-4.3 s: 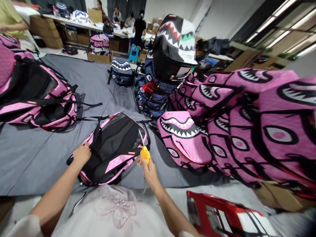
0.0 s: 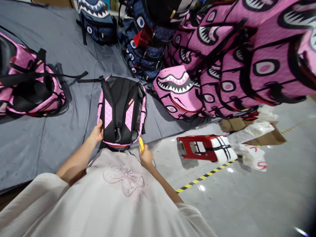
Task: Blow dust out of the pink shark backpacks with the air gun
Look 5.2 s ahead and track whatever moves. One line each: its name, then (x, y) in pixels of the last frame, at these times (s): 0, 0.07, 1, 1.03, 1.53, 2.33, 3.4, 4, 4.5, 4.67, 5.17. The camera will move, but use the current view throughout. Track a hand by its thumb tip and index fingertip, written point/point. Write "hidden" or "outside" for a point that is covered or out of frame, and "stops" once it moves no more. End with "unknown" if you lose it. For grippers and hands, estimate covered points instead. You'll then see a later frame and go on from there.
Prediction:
yellow air gun: (141, 144) (141, 143) (142, 165) (140, 165) (128, 157) (140, 147) (156, 164) (137, 127) (126, 144) (136, 137) (149, 142)
pink shark backpack: (121, 112) (122, 112) (120, 109) (120, 109) (120, 110) hidden (134, 114) (140, 115) (130, 114) (125, 115) (119, 117)
left hand: (102, 120)/(112, 122) (101, 120)/(112, 122) (98, 119)/(110, 120) (98, 119)/(110, 120) (119, 144)/(123, 130) unknown
right hand: (140, 147)/(143, 148) (141, 147)/(144, 148) (140, 167)/(143, 168) (138, 167)/(141, 168) (127, 161)/(130, 163) (138, 151)/(140, 151) (155, 167)/(152, 171) (134, 129)/(133, 133) (125, 146)/(128, 146) (136, 139)/(140, 138) (147, 144)/(149, 146)

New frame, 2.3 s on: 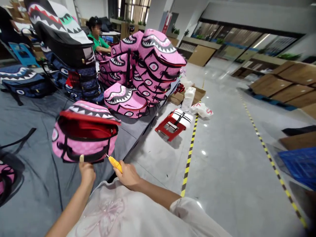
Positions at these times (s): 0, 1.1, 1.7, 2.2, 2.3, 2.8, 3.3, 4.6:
yellow air gun: (115, 163) (138, 167) (105, 148) (105, 170) (110, 157) (123, 153) (107, 155) (120, 146)
pink shark backpack: hidden (93, 140) (96, 138) (88, 142) (82, 146) (79, 151) (84, 147) (80, 152)
right hand: (114, 168)/(118, 167) (138, 170)/(140, 176) (103, 152)/(106, 155) (105, 173)/(108, 170) (110, 159)/(114, 156) (123, 156)/(126, 157) (107, 149)/(106, 157) (124, 151)/(128, 149)

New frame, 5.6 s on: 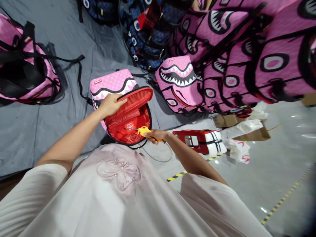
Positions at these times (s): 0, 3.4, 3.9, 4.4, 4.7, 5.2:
yellow air gun: (145, 132) (115, 113) (134, 114) (152, 114) (174, 109) (140, 79)
pink shark backpack: (121, 107) (197, 72) stops
pink shark backpack: (24, 65) outside outside (113, 96) (122, 96) (122, 103)
left hand: (125, 101)/(121, 105) outside outside (133, 120)/(130, 102) (125, 114)/(115, 101) (97, 112)/(105, 115)
right hand: (142, 134)/(151, 138) (110, 116)/(115, 119) unknown

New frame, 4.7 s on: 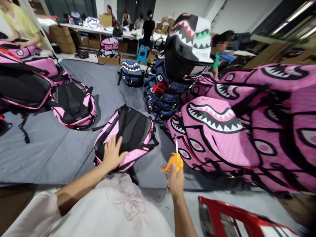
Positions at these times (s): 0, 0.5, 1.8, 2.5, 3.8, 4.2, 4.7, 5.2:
yellow air gun: (175, 163) (145, 126) (162, 172) (145, 184) (138, 174) (141, 178) (140, 182) (138, 208)
left hand: (124, 153)/(120, 139) (102, 145)/(108, 149) (124, 149)/(129, 150) unknown
right hand: (172, 163)/(169, 163) (144, 128)/(146, 132) (162, 164)/(165, 169) (146, 189)/(150, 190) (138, 179)/(143, 172) (141, 183)/(144, 175) (139, 186)/(143, 181) (135, 211)/(139, 202)

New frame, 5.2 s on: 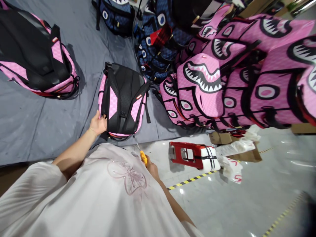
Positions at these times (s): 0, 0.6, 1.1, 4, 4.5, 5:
yellow air gun: (143, 157) (125, 146) hidden hidden (144, 133) hidden
pink shark backpack: (122, 101) (121, 98) (124, 99) (134, 108) (122, 104) (125, 106)
left hand: (98, 109)/(104, 116) (116, 133)/(120, 119) (122, 130)/(127, 119) (135, 102)/(124, 106) (118, 91)/(113, 98) (126, 94)/(119, 100)
right hand: (142, 159)/(143, 153) (125, 151)/(128, 150) unknown

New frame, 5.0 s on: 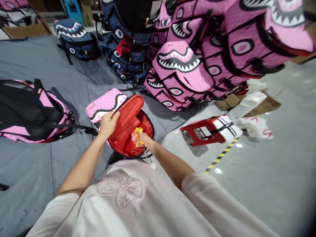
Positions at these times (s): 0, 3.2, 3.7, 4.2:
yellow air gun: hidden (141, 118) (138, 121) (132, 121)
left hand: (118, 112)/(113, 119) (138, 157)/(139, 154) (143, 150)/(143, 153) (145, 156)/(143, 155)

